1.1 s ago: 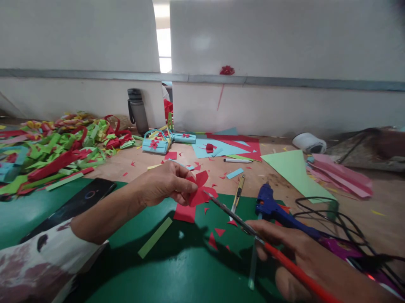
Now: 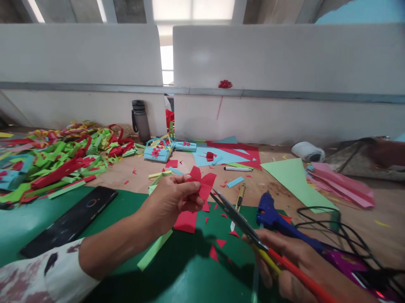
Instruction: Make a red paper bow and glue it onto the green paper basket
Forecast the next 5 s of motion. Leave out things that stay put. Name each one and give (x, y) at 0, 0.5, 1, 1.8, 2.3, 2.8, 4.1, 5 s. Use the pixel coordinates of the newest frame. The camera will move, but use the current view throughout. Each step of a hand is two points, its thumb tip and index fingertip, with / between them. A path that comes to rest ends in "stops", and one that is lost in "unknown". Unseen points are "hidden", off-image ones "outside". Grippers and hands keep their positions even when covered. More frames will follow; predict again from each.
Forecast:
left hand: (204, 187)/(196, 187) (207, 188)/(198, 191) (207, 188)/(197, 193) (209, 190)/(197, 195) (209, 191)/(199, 195) (210, 190)/(202, 194) stops
right hand: (270, 269)/(236, 243) (258, 262)/(236, 255) (274, 274)/(235, 259) (274, 275)/(230, 253) (271, 271)/(231, 250) (265, 276)/(238, 252) (252, 272)/(232, 242) (251, 270)/(236, 252)

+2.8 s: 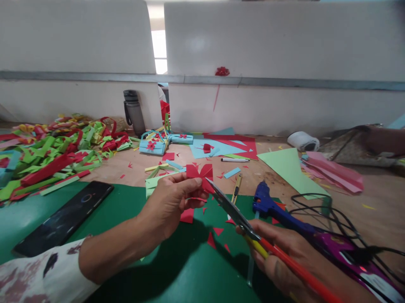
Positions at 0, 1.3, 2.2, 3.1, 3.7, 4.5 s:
right hand: (261, 261)/(235, 239) (248, 257)/(229, 230) (247, 255)/(233, 239) (246, 253)/(241, 248) (256, 259)/(238, 240) (248, 247)/(240, 247)

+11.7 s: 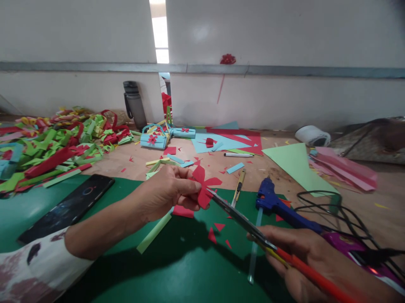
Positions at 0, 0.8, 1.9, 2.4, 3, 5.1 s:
red paper bow cutout: (203, 185) (204, 185) (201, 179) (215, 203) (225, 248) (182, 209)
scissors with red and yellow handles: (266, 242) (264, 241) (266, 242) (276, 211) (259, 231) hidden
left hand: (209, 189)/(201, 191) (210, 191)/(198, 193) (203, 183)/(199, 185) (229, 214)/(217, 207) (238, 254)/(232, 251) (189, 207)/(186, 205)
right hand: (264, 277)/(246, 258) (266, 271)/(254, 268) (290, 292)/(250, 245) (248, 229)/(248, 197) (249, 261)/(238, 229) unknown

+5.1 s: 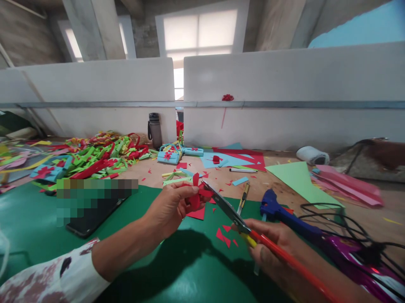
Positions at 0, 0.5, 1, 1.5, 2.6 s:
red paper bow cutout: (199, 193) (199, 192) (209, 203) (203, 210) (213, 228)
scissors with red and yellow handles: hidden (247, 227) (248, 194) (211, 181) (212, 185)
left hand: (204, 190)/(201, 191) (204, 190)/(201, 190) (208, 202)/(202, 201) (203, 211)/(205, 212) (215, 228)/(216, 229)

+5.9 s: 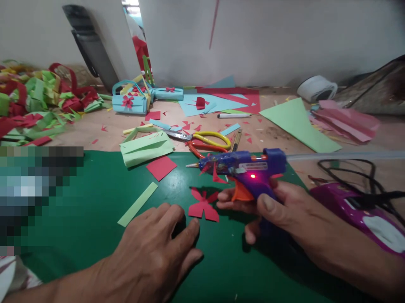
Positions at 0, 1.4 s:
blue hot glue gun: (250, 171) (273, 200)
left hand: (198, 245)/(201, 226) (203, 242)/(204, 213)
right hand: (243, 198)/(219, 196) (280, 236)/(263, 224)

